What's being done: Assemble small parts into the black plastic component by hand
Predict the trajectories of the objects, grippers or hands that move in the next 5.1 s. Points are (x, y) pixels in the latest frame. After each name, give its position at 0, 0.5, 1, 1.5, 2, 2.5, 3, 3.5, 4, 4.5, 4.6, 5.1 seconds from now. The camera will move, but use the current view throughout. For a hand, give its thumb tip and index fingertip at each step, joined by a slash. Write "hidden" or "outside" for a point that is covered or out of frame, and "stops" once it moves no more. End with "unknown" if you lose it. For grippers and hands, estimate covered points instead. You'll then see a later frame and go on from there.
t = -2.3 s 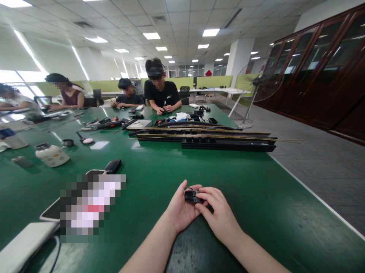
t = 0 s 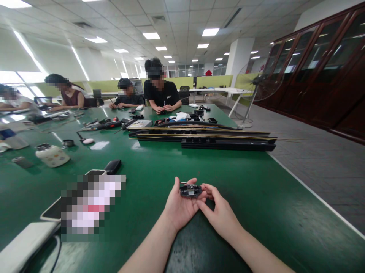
black plastic component: (191, 190) (191, 190) (191, 190) (191, 190) (191, 190) (194, 195) (196, 196) stops
right hand: (200, 201)/(201, 185) (200, 200)/(200, 186) (201, 201)/(200, 187) (200, 201)/(200, 187) (201, 201)/(200, 187) (200, 204)/(199, 187) (199, 203)/(199, 192) (199, 204)/(199, 192) (201, 205)/(198, 191) (201, 205)/(195, 196) stops

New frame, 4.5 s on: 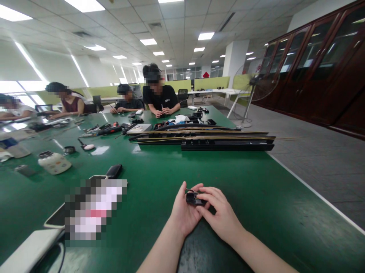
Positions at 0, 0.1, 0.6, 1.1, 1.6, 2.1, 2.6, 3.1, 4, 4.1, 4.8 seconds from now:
small greenish insert piece: hidden hidden hidden hidden (206, 188) (208, 185) stops
right hand: (201, 206)/(195, 198) (201, 207)/(195, 198) (201, 205)/(197, 198) (204, 198)/(203, 191) (207, 193)/(207, 187) (209, 189)/(210, 184) (212, 187)/(212, 182) (214, 185)/(213, 182) (215, 185)/(213, 181) (215, 185)/(213, 181) (212, 186)/(212, 182)

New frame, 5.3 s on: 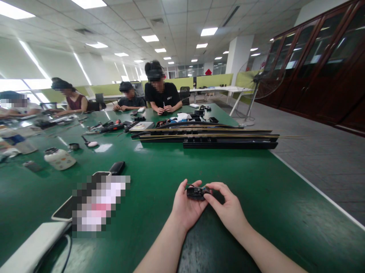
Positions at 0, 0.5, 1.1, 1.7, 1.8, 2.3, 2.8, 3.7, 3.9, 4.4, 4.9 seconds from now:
right hand: (207, 194)/(207, 188) (203, 203)/(200, 197) (208, 192)/(207, 183) (208, 194)/(201, 188) (209, 194)/(201, 189) (210, 196)/(201, 189) (210, 196)/(202, 190) (210, 194)/(203, 190) (212, 193)/(205, 186) (204, 202)/(200, 192) (203, 201)/(200, 195)

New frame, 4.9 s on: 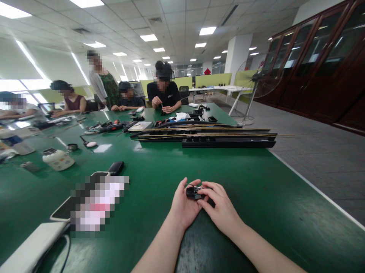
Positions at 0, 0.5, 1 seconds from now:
right hand: (201, 200)/(198, 194) (204, 196)/(201, 190) (210, 187)/(211, 182)

